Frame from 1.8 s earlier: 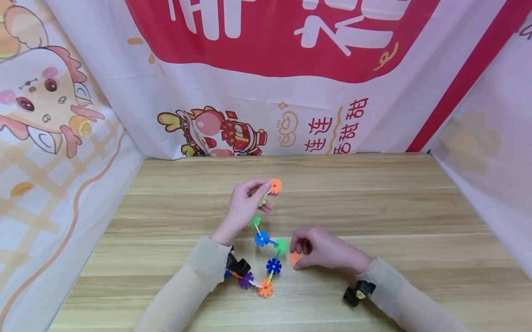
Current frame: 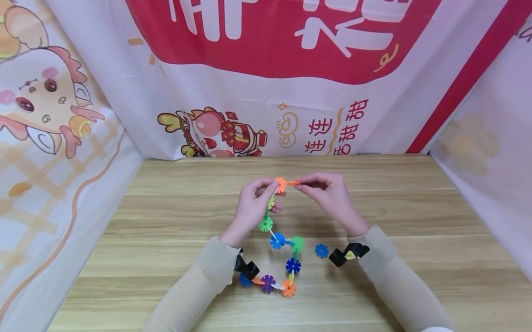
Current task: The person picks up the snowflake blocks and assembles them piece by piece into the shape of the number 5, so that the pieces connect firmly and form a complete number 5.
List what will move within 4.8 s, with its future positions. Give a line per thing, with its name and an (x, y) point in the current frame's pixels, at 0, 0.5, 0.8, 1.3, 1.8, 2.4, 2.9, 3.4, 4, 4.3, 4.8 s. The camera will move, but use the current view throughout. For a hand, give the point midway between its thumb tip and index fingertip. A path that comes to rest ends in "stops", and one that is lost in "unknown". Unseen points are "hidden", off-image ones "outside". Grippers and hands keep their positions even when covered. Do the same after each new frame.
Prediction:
orange snowflake block: (293, 184) (293, 186) (292, 189) (287, 188) (286, 188) (286, 189) stops
blue snowflake block: (322, 251) (322, 251) (322, 251) (322, 251) (322, 251) (332, 260) (331, 260) (317, 210) (300, 195) stops
left hand: (275, 183) (277, 187) (278, 189) (272, 189) (271, 188) (271, 188) (271, 189) (272, 189) (275, 190) (277, 191) (283, 190)
right hand: (293, 184) (292, 187) (292, 190) (304, 195) (313, 248) (314, 249) (325, 258) (312, 209) (297, 192) stops

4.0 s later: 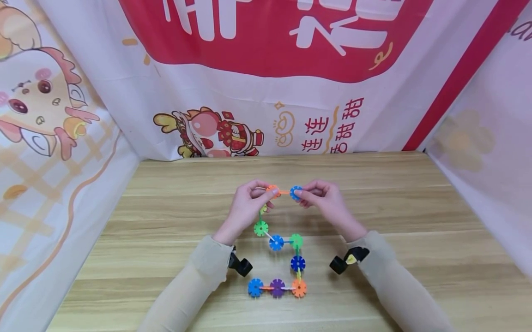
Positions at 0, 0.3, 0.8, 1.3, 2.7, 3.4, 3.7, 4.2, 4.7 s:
multicolored snowflake block chain: (277, 243) (276, 242) (277, 243) (277, 243) (277, 238) (283, 229) (289, 218) (287, 212) (291, 204)
blue snowflake block: (297, 194) (294, 194) (295, 193) (294, 193) (289, 188) (292, 200) (295, 214) (301, 239) (298, 250)
left hand: (272, 189) (274, 190) (280, 189) (279, 189) (266, 184) (269, 195) (270, 207) (273, 218) (262, 200)
right hand: (294, 191) (292, 192) (292, 191) (291, 190) (284, 284) (297, 239) (301, 206) (300, 171) (298, 174)

